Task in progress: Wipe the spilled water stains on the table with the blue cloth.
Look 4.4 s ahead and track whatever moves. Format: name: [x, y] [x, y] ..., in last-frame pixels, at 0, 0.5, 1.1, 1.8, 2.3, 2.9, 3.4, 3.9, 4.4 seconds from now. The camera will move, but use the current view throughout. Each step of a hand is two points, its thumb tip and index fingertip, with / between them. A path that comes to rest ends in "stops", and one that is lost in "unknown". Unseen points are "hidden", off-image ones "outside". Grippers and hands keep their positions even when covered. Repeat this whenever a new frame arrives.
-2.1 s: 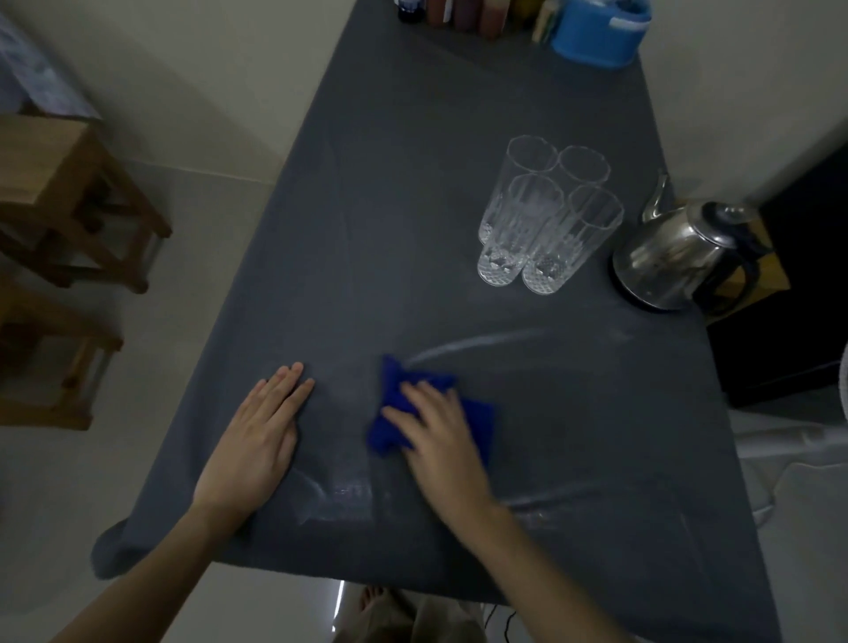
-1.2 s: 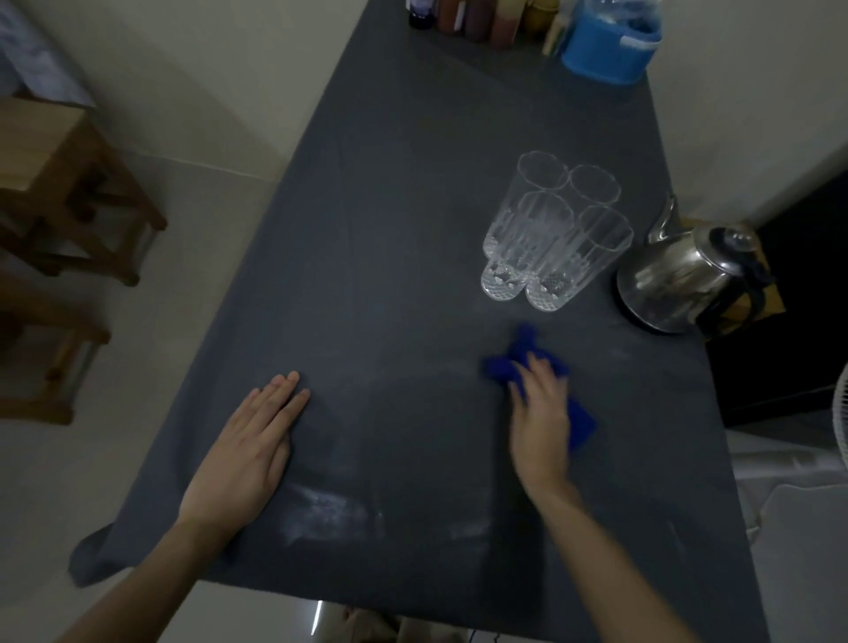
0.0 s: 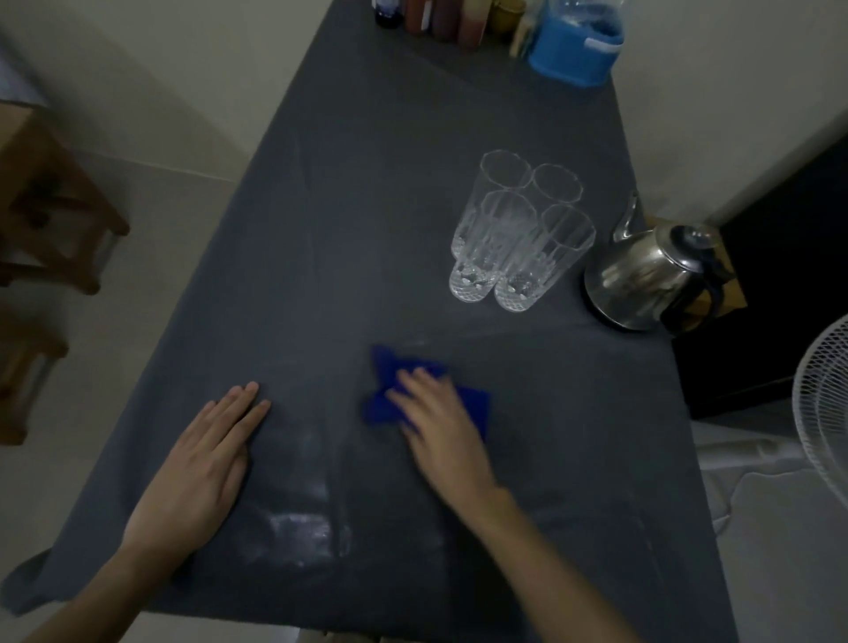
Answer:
blue cloth: [424, 396] [634, 392] [358, 421] [468, 418] [457, 535] [415, 500] [478, 549] [548, 490] [388, 553]
right hand: [405, 426]/[392, 392] [626, 395]/[629, 378] [347, 448]/[327, 418] [445, 438]/[440, 414] [464, 577]/[424, 542] [401, 547]/[376, 499] [491, 592]/[453, 549] [517, 499]/[522, 467] [408, 582]/[362, 556]

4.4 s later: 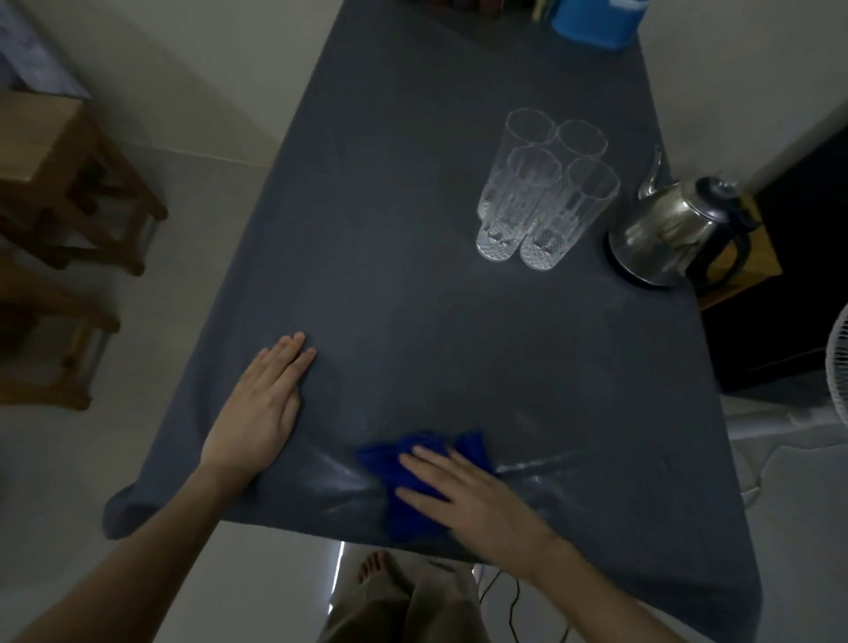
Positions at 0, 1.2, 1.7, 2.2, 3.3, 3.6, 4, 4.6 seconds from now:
blue cloth: [425, 481] [423, 430] [529, 367] [432, 498] [561, 482] [581, 459] [447, 459] [552, 354]
left hand: [296, 386]/[308, 350] [289, 378]/[285, 338] stops
right hand: [444, 506]/[403, 483] [437, 455]/[396, 433] [511, 389]/[505, 361] [447, 527]/[413, 499] [563, 528]/[538, 474] [563, 501]/[551, 451] [454, 491]/[430, 457] [529, 351]/[533, 341]

